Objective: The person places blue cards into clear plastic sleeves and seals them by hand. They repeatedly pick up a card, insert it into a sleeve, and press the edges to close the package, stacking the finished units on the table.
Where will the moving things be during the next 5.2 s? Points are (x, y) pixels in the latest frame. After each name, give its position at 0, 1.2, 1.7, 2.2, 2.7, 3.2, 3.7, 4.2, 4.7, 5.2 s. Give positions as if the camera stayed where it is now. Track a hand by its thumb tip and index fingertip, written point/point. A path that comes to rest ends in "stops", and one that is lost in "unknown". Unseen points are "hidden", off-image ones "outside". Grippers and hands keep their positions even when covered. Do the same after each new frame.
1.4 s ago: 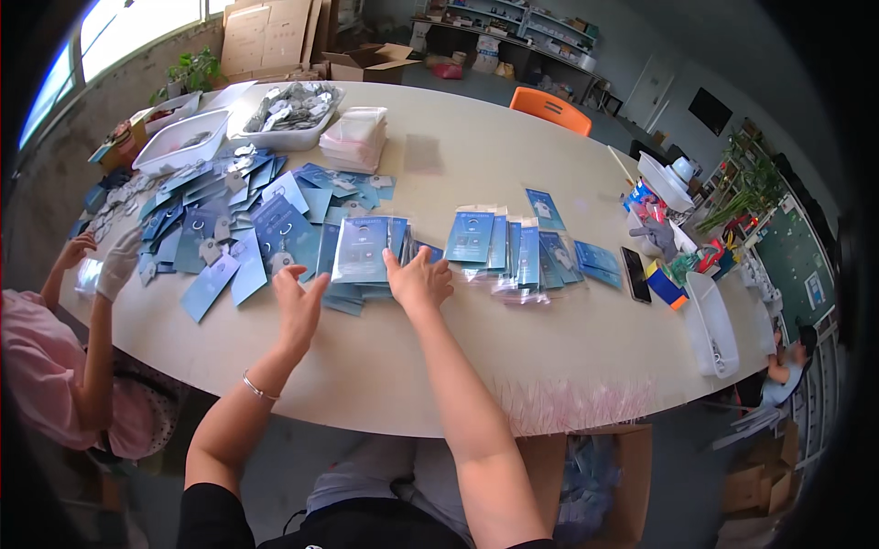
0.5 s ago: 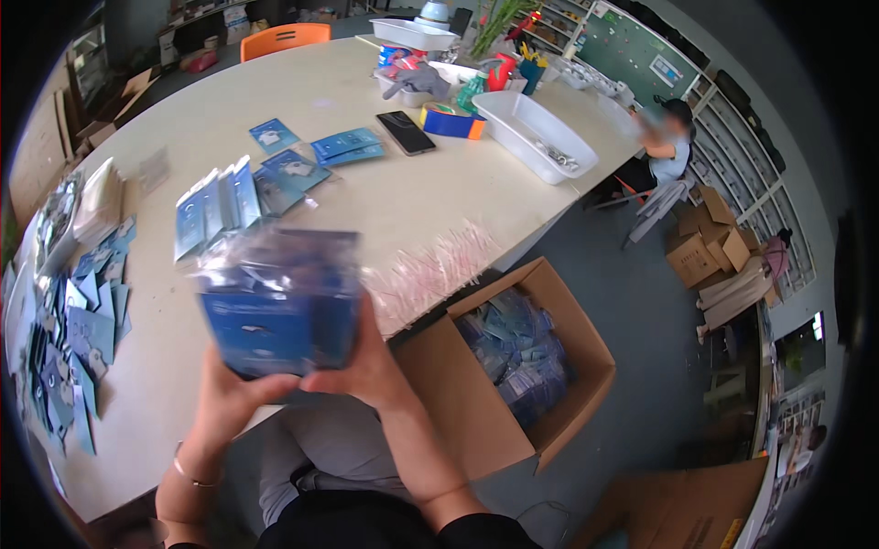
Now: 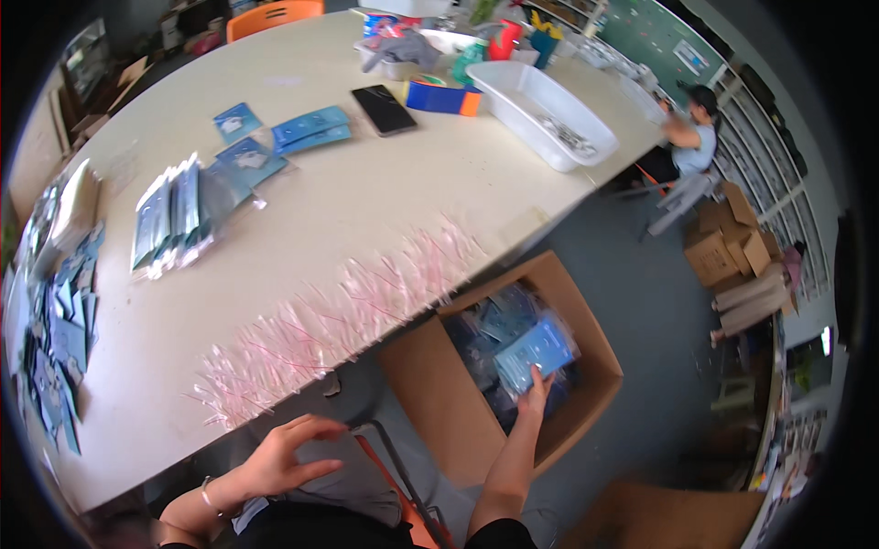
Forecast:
blue card in clear sleeve: (148, 226) (150, 365) (155, 364) (150, 365) (159, 377) (167, 393) stops
thin red-lined peel strip: hidden (191, 413) (197, 415) (438, 240) (497, 244) hidden hidden hidden hidden hidden
left hand: (339, 467)/(343, 430) (187, 430)/(155, 395) (190, 415)/(189, 378) (184, 418)/(183, 381) (195, 432)/(195, 393) (201, 462)/(185, 421) (193, 462)/(178, 457) (189, 456)/(177, 452) (186, 458)/(173, 452) (179, 445)/(169, 443)
right hand: (532, 366)/(549, 359) (233, 413)/(224, 405) (207, 407)/(206, 401) (436, 257)/(442, 267) (513, 255)/(522, 252) (231, 446)/(208, 432) (223, 441)/(224, 433) (219, 436)/(228, 432) (219, 436)/(226, 433) (221, 433)/(222, 423)

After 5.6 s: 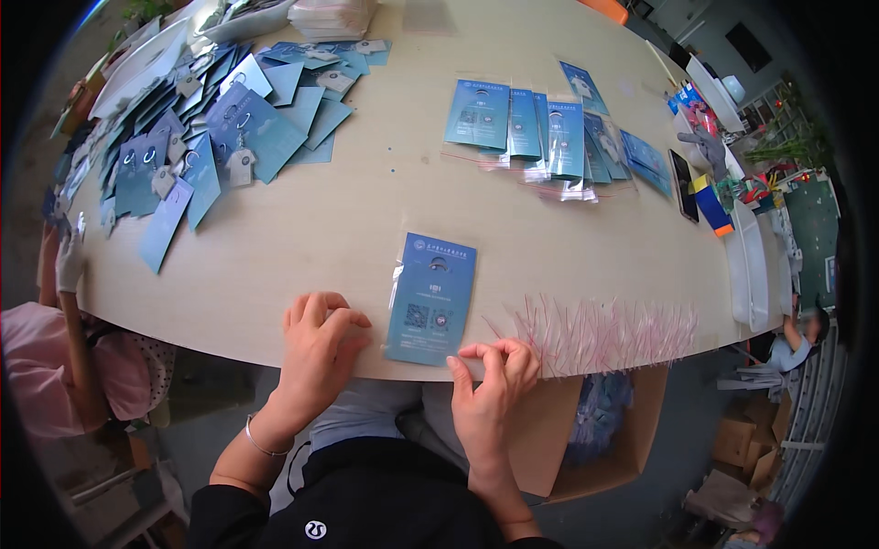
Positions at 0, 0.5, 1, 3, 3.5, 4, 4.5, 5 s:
blue card in clear sleeve: (430, 298) (392, 274) (382, 155) (391, 153) stops
blue card in clear sleeve: (478, 114) (478, 114) (446, 237) (417, 305) (419, 306) (418, 306) (409, 298) (413, 299)
left hand: (357, 339)/(361, 327) (422, 394)/(439, 325) (382, 211)/(403, 169) (408, 378)/(444, 340) (367, 384)/(367, 371) (374, 375)/(365, 362) (370, 363)/(365, 355) (369, 361)/(364, 352)
right hand: (447, 361)/(465, 355) (488, 261)/(501, 228) (398, 368)/(429, 295) (466, 380)/(459, 366) (447, 385)/(450, 379) (444, 375)/(457, 373) (450, 372)/(466, 367) (443, 369)/(457, 369)

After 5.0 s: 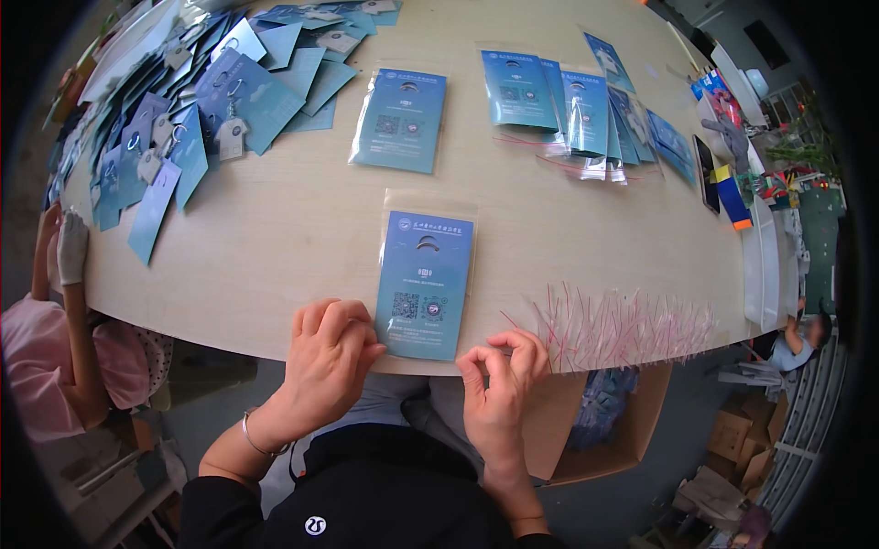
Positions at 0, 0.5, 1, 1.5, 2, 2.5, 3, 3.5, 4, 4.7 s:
blue card in clear sleeve: (424, 284) (424, 282) (421, 283) (413, 276) (395, 220) (401, 103) stops
blue card in clear sleeve: (518, 91) (518, 91) (518, 91) (518, 91) (522, 93) (476, 208) (442, 225) (436, 216) (435, 215) (414, 284)
thin red-lined peel strip: hidden hidden hidden hidden hidden (466, 287) (460, 317) (517, 330) (702, 333) hidden
left hand: (374, 348)/(369, 340) (371, 348)/(366, 340) (370, 348)/(359, 347) (424, 384)/(453, 334) (394, 331)/(435, 311) (434, 238)/(478, 206) (443, 316)/(478, 281) (418, 308)/(461, 276) (408, 308)/(457, 276) (404, 366)/(434, 321)
right hand: (454, 358)/(469, 359) (454, 356)/(471, 354) (453, 354)/(472, 354) (460, 346)/(484, 341) (482, 188)/(520, 136) (400, 362)/(443, 293) (486, 322)/(493, 311) (522, 409)/(534, 405) (702, 342)/(701, 344) (505, 368)/(502, 353)

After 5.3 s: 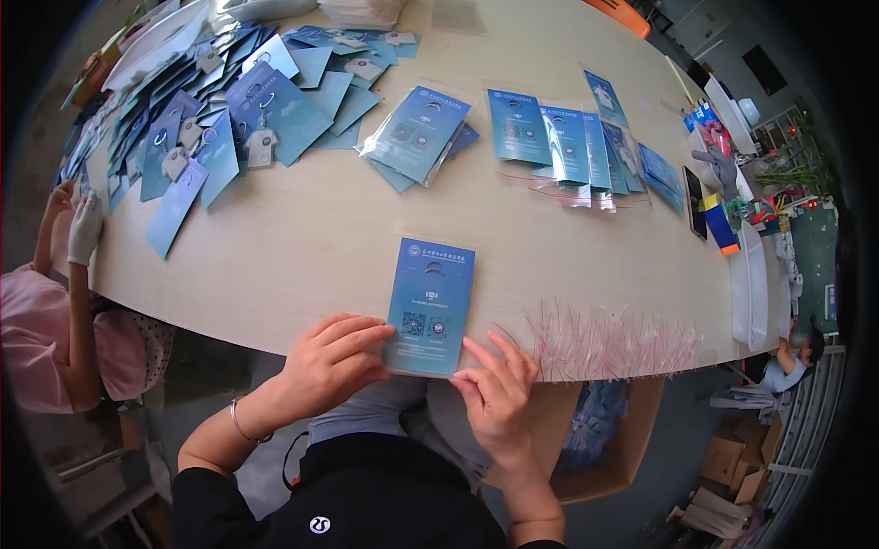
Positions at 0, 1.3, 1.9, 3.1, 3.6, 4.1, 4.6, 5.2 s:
blue card in clear sleeve: (430, 306) (435, 303) (428, 285) (453, 115) stops
blue card in clear sleeve: (518, 128) (518, 128) (522, 127) (449, 266) (450, 262) (432, 290) (441, 307) (440, 305)
thin red-lined peel strip: hidden hidden hidden (452, 356) (706, 346) hidden hidden hidden
left hand: (381, 376)/(372, 362) (384, 364)/(394, 351) (400, 359)/(429, 348) (442, 338)/(473, 289) (425, 335)/(464, 285) (418, 360)/(461, 312) (386, 385)/(392, 361) (387, 369)/(380, 362)
right hand: (452, 376)/(463, 376) (456, 366)/(484, 359) (504, 200)/(524, 158) (471, 363)/(477, 361) (705, 356)/(703, 359) (616, 362)/(631, 341) (460, 378)/(464, 373) (458, 374)/(472, 373)

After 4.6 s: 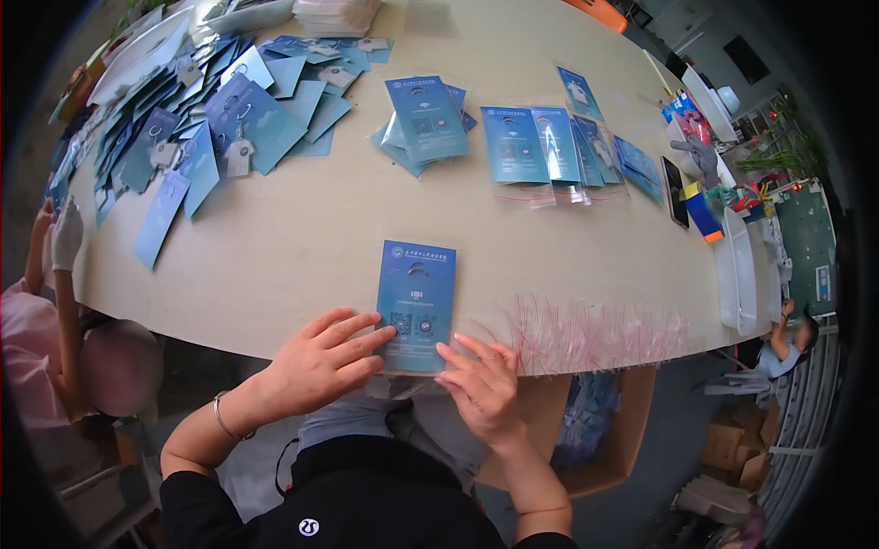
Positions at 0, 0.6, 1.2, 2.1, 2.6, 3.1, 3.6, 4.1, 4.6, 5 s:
blue card in clear sleeve: (416, 305) (415, 303) (417, 300) (400, 305) (413, 96) (416, 104) stops
blue card in clear sleeve: (512, 144) (512, 144) (512, 144) (512, 144) (470, 207) (407, 251) (394, 246) (403, 251) (410, 298) (398, 306)
thin red-lined peel strip: hidden hidden hidden hidden (464, 273) (435, 339) (603, 348) (674, 342) hidden hidden
left hand: (369, 386)/(372, 361) (369, 369)/(361, 362) (366, 362)/(356, 360) (391, 391)/(416, 374) (419, 186)/(457, 158) (418, 341)/(448, 302) (394, 339)/(431, 298) (399, 344)/(435, 305) (398, 390)/(432, 342) (351, 377)/(351, 365)
right hand: (442, 376)/(445, 371) (440, 372)/(453, 371) (443, 366)/(458, 368) (487, 283)/(507, 239) (390, 325)/(435, 266) (458, 349)/(462, 331) (596, 373)/(601, 373) (671, 356)/(677, 357) (443, 379)/(441, 367) (437, 381)/(432, 375)

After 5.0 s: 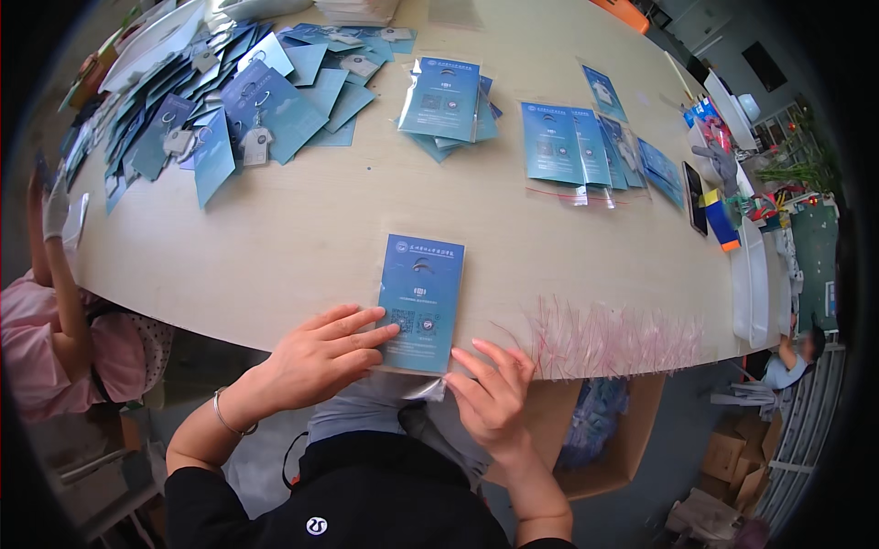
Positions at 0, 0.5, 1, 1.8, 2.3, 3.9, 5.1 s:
blue card in clear sleeve: (419, 303) (421, 303) (419, 303) (417, 293) (399, 209) (432, 112) (432, 112)
blue card in clear sleeve: (551, 141) (551, 141) (551, 141) (551, 141) (546, 161) (443, 253) (437, 304)
left hand: (367, 373)/(368, 361) (374, 372)/(365, 361) (365, 360)/(356, 356) (395, 379)/(424, 351) (386, 299)/(421, 279) (419, 334)/(464, 298) (384, 372)/(380, 363)
right hand: (454, 380)/(449, 374) (444, 380)/(451, 377) (441, 370)/(455, 368) (445, 366)/(462, 367) (468, 257)/(514, 210) (699, 348)/(697, 349) (454, 379)/(468, 376)

